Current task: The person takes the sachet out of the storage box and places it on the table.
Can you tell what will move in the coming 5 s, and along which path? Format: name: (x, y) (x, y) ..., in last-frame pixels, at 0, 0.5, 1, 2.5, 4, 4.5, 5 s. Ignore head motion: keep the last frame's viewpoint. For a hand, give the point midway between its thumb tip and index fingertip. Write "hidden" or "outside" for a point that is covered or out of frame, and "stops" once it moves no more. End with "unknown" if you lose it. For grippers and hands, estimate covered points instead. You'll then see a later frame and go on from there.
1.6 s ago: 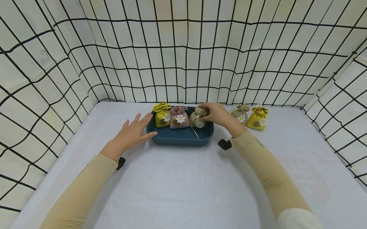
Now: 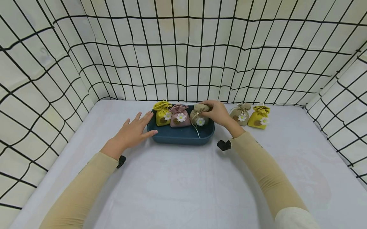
tan drawstring sachet with daisy: (200, 116) (200, 114) (203, 116) (223, 116) (265, 115) (278, 115) (284, 117)
right hand: (192, 109) (194, 108) (197, 109) (218, 106) (263, 105) (275, 107) (283, 109)

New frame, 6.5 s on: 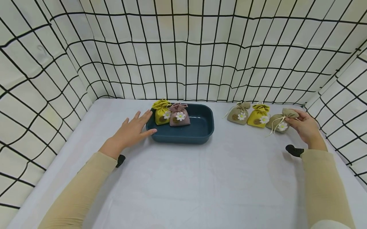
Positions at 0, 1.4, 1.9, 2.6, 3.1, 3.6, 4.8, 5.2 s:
right hand: (278, 115) (289, 115) (299, 110) (288, 102) (260, 105) (232, 109) (182, 111) (179, 108)

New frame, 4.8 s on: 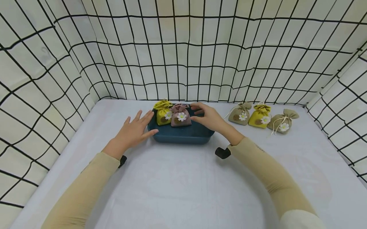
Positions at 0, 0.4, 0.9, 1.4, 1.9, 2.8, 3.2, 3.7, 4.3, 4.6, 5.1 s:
pink drawstring sachet with daisy: (181, 116) (181, 116) (181, 116) (181, 117) (180, 118) (182, 118) (182, 120) (187, 123) (198, 125) (204, 128) (217, 126)
right hand: (183, 111) (181, 109) (177, 112) (175, 115) (173, 115) (176, 114) (177, 115) (183, 119) (194, 122) (199, 125) (213, 122)

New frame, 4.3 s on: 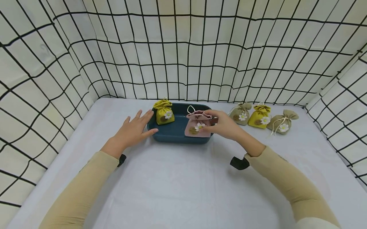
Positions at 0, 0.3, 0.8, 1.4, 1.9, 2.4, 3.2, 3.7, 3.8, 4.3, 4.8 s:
pink drawstring sachet with daisy: (198, 125) (204, 127) (217, 126) (232, 123) (237, 126) (240, 130) stops
right hand: (194, 122) (199, 124) (213, 122) (229, 120) (233, 124) (236, 127) (238, 128) (236, 128) (236, 128) (236, 128) (239, 128)

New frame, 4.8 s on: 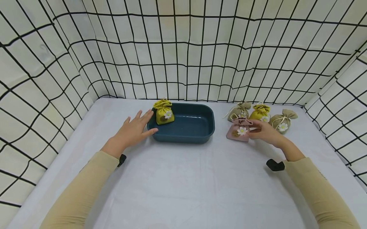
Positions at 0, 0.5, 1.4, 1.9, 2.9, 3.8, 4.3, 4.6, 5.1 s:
right hand: (238, 128) (244, 126) (244, 116) (230, 113) (199, 98) (176, 90) (164, 94) (158, 101) (156, 105)

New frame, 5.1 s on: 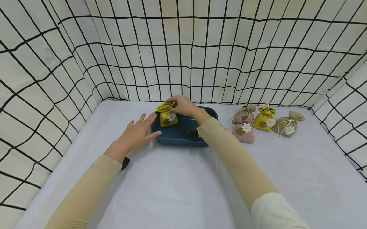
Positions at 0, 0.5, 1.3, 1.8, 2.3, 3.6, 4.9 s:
yellow drawstring sachet with daisy: (167, 116) (168, 117) (167, 117) (168, 118) (171, 117) (180, 108) (200, 107)
right hand: (159, 107) (161, 115) (159, 116) (159, 116) (163, 114) (173, 108) (194, 105)

